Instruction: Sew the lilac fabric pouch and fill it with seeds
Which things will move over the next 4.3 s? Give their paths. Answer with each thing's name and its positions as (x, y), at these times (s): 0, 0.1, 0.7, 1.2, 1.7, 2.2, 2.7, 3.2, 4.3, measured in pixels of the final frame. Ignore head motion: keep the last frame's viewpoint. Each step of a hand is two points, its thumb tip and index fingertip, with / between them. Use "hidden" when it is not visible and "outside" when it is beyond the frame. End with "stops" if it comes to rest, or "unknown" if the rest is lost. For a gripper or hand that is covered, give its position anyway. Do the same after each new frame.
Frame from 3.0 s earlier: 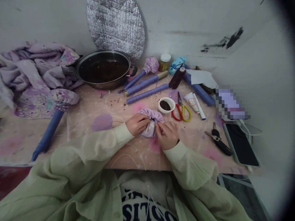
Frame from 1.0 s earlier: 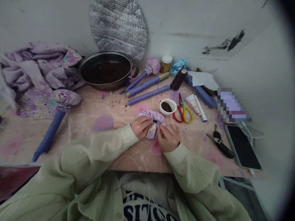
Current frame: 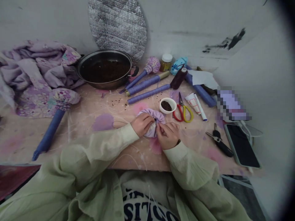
sewing needle with dark thread: (157, 123) (157, 123) (157, 123) (159, 126) (159, 122) (161, 122) (163, 124) (163, 124) (165, 124)
left hand: (153, 122)/(155, 123) (152, 122)/(153, 122) (156, 123)/(155, 125) (152, 121)/(153, 119) (154, 129)/(154, 127) (159, 124)/(156, 123) stops
right hand: (158, 124)/(157, 126) (158, 124)/(157, 126) (158, 125)/(157, 127) (160, 128)/(158, 125) (160, 120)/(160, 122) (162, 122)/(160, 123) (161, 122)/(160, 122) (164, 123)/(162, 123) (168, 122)/(165, 122)

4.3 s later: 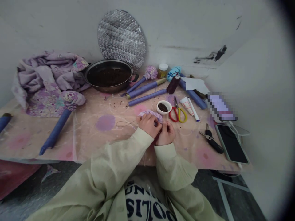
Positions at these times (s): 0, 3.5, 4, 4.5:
left hand: (157, 122)/(156, 123) (145, 119)/(144, 116) (147, 120)/(145, 116) (146, 120)/(143, 118)

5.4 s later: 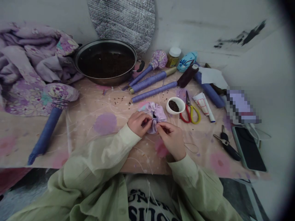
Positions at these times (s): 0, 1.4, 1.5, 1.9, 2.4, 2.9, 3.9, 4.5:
left hand: (152, 120)/(151, 121) (149, 118)/(154, 114) (149, 118)/(152, 115) (150, 117)/(151, 116) (150, 120)/(151, 117) (151, 120)/(150, 117) (149, 120)/(152, 115) (151, 120)/(149, 119)

